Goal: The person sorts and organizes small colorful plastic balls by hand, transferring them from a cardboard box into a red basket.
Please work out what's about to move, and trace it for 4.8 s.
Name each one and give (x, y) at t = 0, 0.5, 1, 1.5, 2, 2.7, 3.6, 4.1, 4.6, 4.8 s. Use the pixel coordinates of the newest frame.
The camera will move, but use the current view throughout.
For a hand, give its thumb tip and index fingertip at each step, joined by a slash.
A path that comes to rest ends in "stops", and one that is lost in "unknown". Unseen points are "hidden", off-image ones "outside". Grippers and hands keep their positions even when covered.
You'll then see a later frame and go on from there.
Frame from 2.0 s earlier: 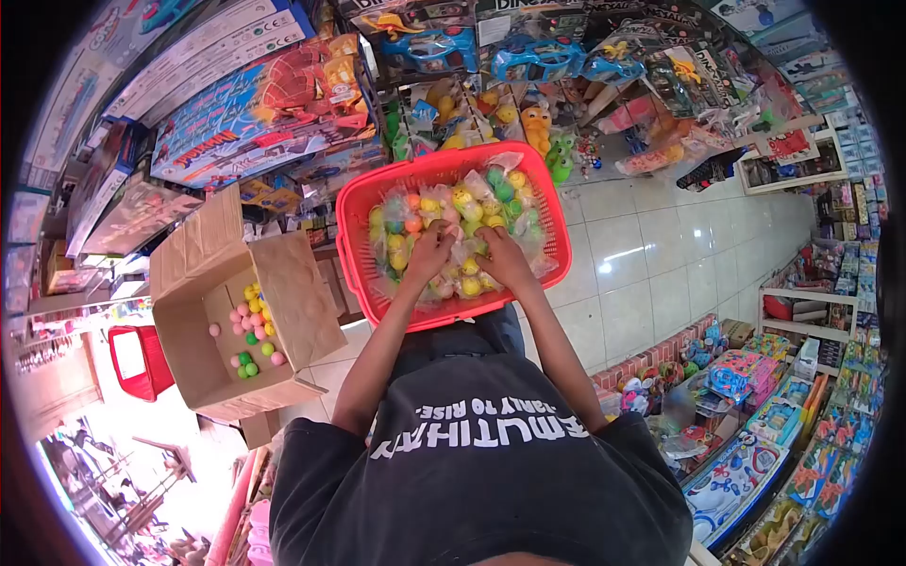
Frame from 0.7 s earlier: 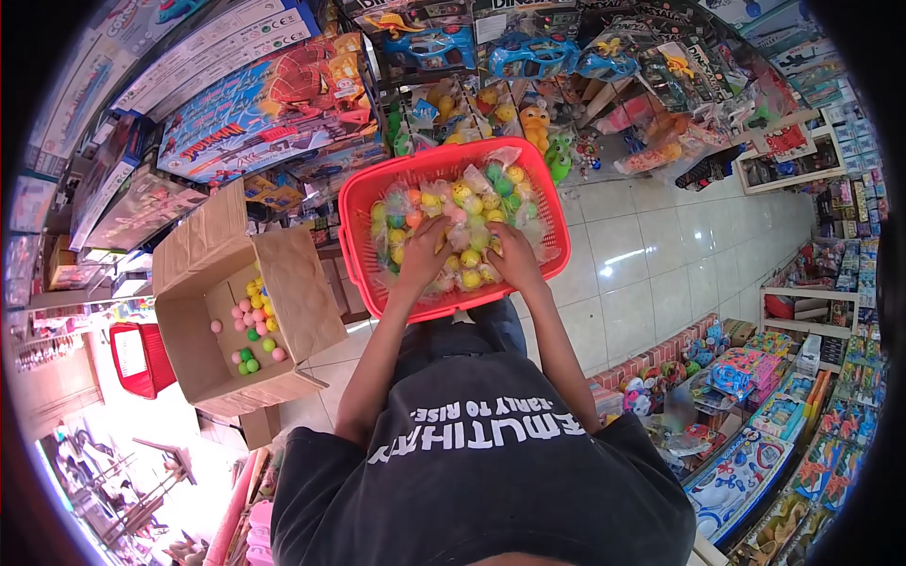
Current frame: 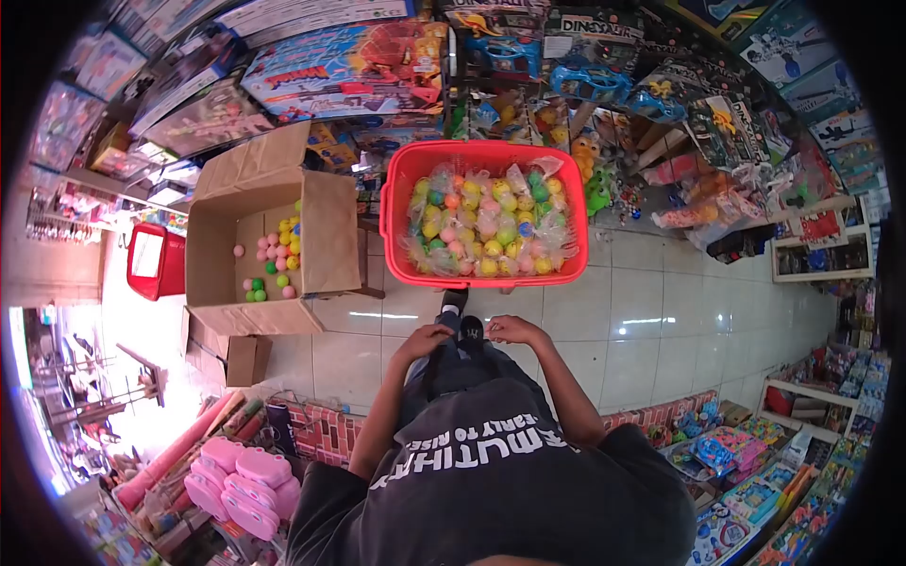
left hand: (447, 337)/(453, 338) (397, 374)/(398, 374) (330, 382)/(333, 381) (248, 350)/(251, 342) (237, 279)/(238, 267) (265, 273)/(270, 263) (238, 238)/(248, 247) (236, 237)/(246, 250) (235, 237)/(246, 244) (225, 233)/(239, 237)
right hand: (486, 336)/(486, 334) (462, 344)/(466, 343) (377, 359)/(385, 357) (251, 344)/(254, 341) (287, 273)/(292, 262) (317, 290)/(313, 285) (269, 252)/(270, 241) (281, 268)/(277, 247) (266, 270)/(275, 244) (230, 263)/(242, 243)

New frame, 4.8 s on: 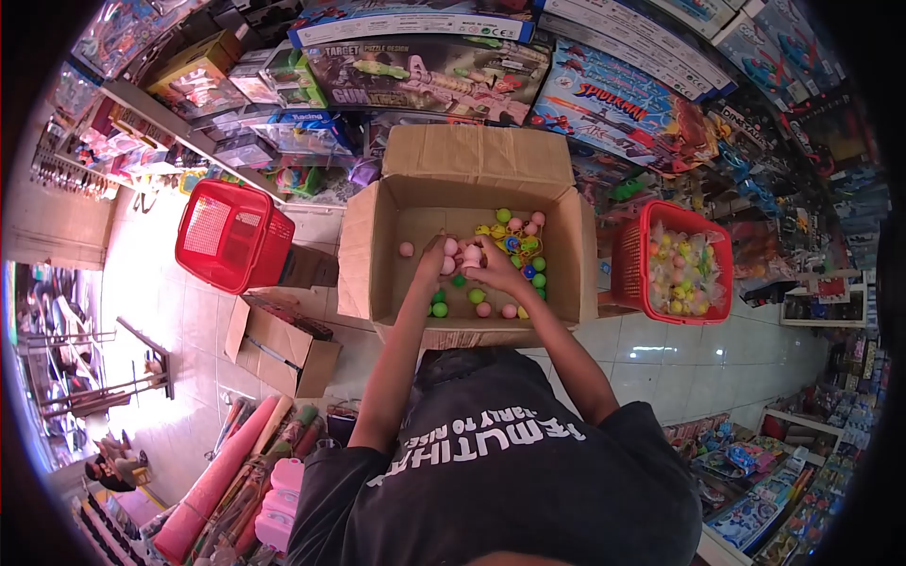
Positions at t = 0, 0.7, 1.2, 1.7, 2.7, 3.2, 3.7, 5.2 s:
handful of pink plastic balls: (460, 259) (500, 297) (606, 336) (650, 355) (652, 281) (661, 296) (654, 292) (667, 289)
left hand: (442, 230)/(456, 239) (495, 262)/(520, 272) (614, 305)/(626, 324) (658, 326)/(664, 344) (670, 261)/(667, 259) (682, 284)/(671, 288) (667, 268)/(662, 270) (673, 262)/(669, 263)
right hand: (464, 273)/(468, 249) (505, 313)/(512, 272) (621, 347)/(637, 321) (670, 366)/(678, 343) (665, 310)/(665, 299) (683, 297)/(683, 281) (674, 300)/(672, 287) (685, 288)/(689, 283)

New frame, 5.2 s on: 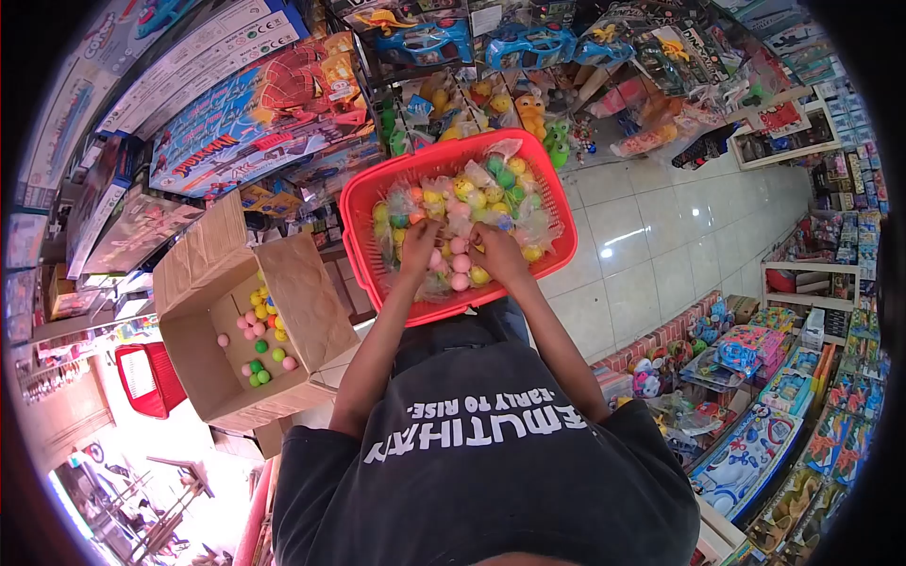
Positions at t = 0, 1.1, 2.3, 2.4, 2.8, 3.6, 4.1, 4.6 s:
left hand: (439, 224)/(442, 225) (449, 237)/(445, 218) (446, 301)/(445, 292) (455, 331)/(458, 328) (438, 380)/(437, 378) (342, 439)/(343, 432) (216, 415)/(208, 405) (241, 352)/(240, 344)
right hand: (468, 251)/(475, 239) (471, 236)/(469, 216) (499, 294)/(498, 287) (506, 324)/(503, 321) (482, 352)/(484, 347) (359, 425)/(360, 413) (238, 379)/(239, 375) (257, 337)/(264, 325)

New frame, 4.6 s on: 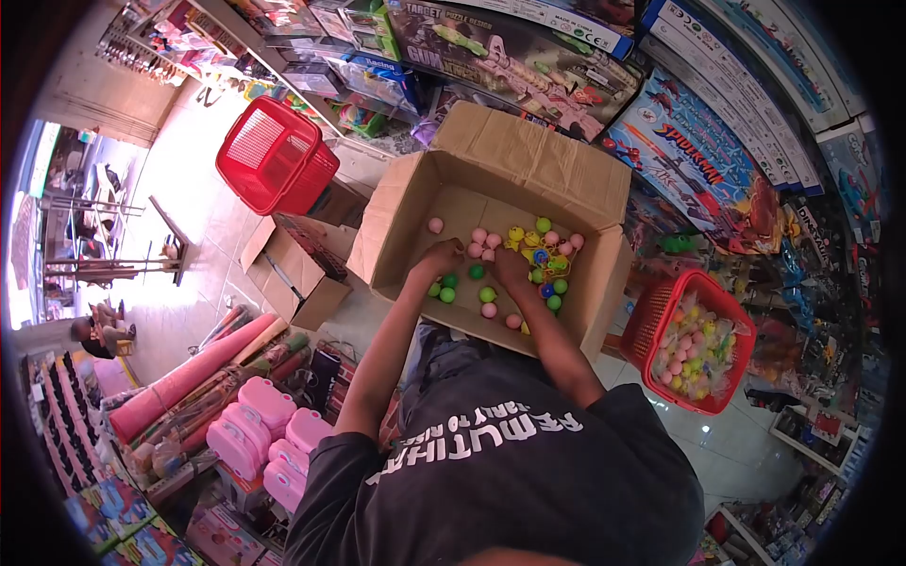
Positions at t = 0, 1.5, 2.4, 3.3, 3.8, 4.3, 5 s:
handful of pink plastic balls: (483, 245) (453, 244) (450, 244) (482, 276) (531, 343) (614, 419) (683, 401)
left hand: (461, 260)/(460, 249) (455, 224)/(465, 232) (451, 226)/(452, 230) (477, 246)/(501, 261) (537, 311)/(556, 331) (624, 395)/(630, 412) (701, 382)/(700, 397)
right hand: (485, 262)/(497, 258) (456, 248)/(465, 235) (476, 246)/(479, 231) (482, 286)/(491, 257) (551, 364)/(568, 349) (628, 442)/(641, 433) (696, 411)/(707, 395)

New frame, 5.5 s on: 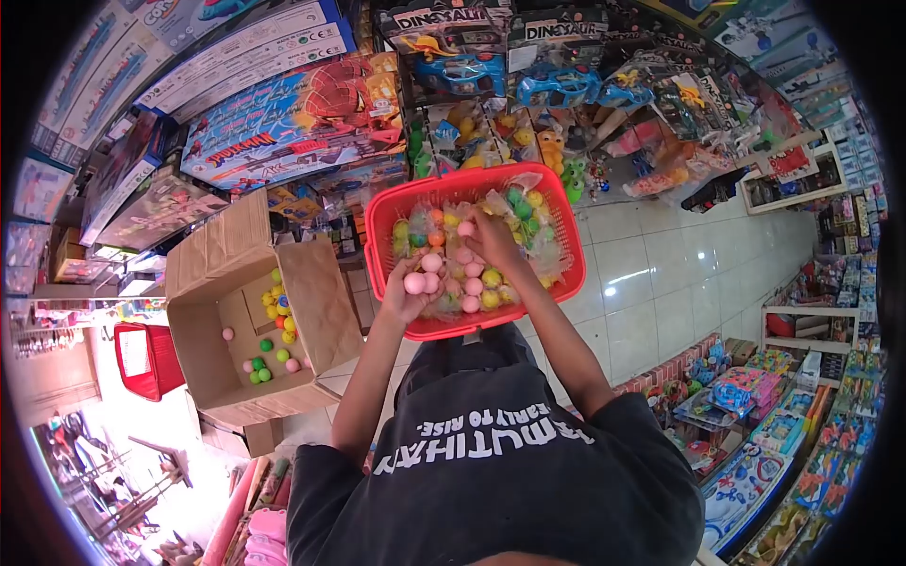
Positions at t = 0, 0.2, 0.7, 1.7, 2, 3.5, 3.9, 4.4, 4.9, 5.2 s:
handful of pink plastic balls: (425, 276) (425, 267) (445, 255) (420, 246) (425, 237) (442, 257) (444, 256) (455, 265) (453, 278) (454, 279)
left hand: (415, 257)/(428, 249) (421, 251)/(424, 241) (450, 242)/(454, 225) (402, 223)/(425, 230) (408, 213)/(434, 218) (446, 254)/(437, 242) (447, 257)/(439, 244) (455, 276)/(446, 262) (456, 293)/(452, 278) (454, 292)/(448, 272)
right hand: (465, 238)/(472, 219) (464, 245)/(463, 229) (468, 241)/(461, 220) (466, 233)/(464, 212) (471, 231)/(467, 217) (465, 263)/(463, 247) (467, 265)/(463, 249) (477, 267)/(476, 254) (474, 289)/(475, 277) (473, 290)/(476, 280)

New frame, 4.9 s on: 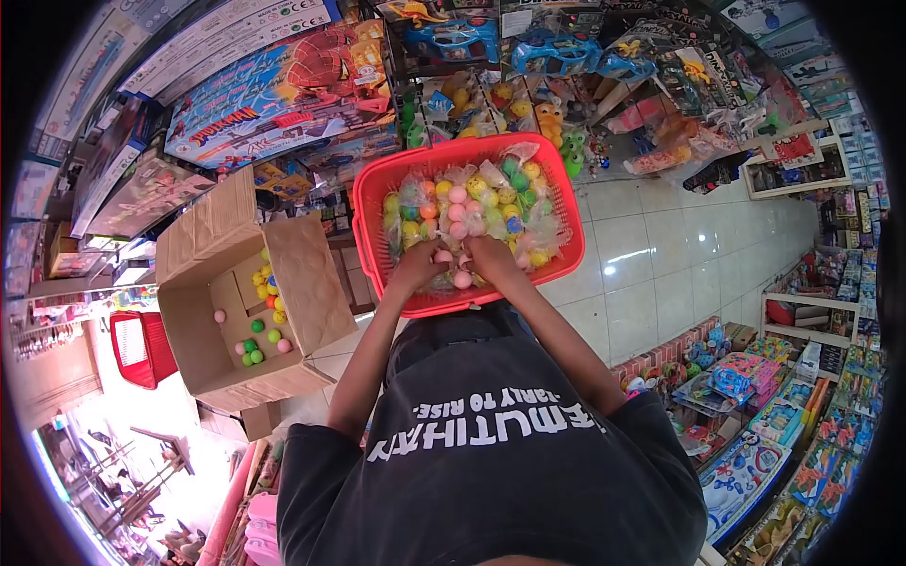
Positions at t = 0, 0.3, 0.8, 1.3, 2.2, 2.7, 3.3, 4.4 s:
handful of pink plastic balls: (446, 252) (447, 253) (451, 258) (452, 239) (453, 229) stops
left hand: (449, 268)/(444, 253) (447, 267)/(440, 246) (452, 276)/(452, 254) (453, 248)/(449, 223) (449, 321)/(455, 319) (427, 387)/(425, 384) (370, 426)/(373, 421) (217, 350)/(214, 341)
right hand: (468, 264)/(469, 251) (467, 265)/(470, 254) (466, 265)/(472, 255) (466, 263)/(471, 253) (509, 302)/(506, 302) (493, 348)/(497, 348) (418, 374)/(422, 369) (244, 344)/(246, 338)

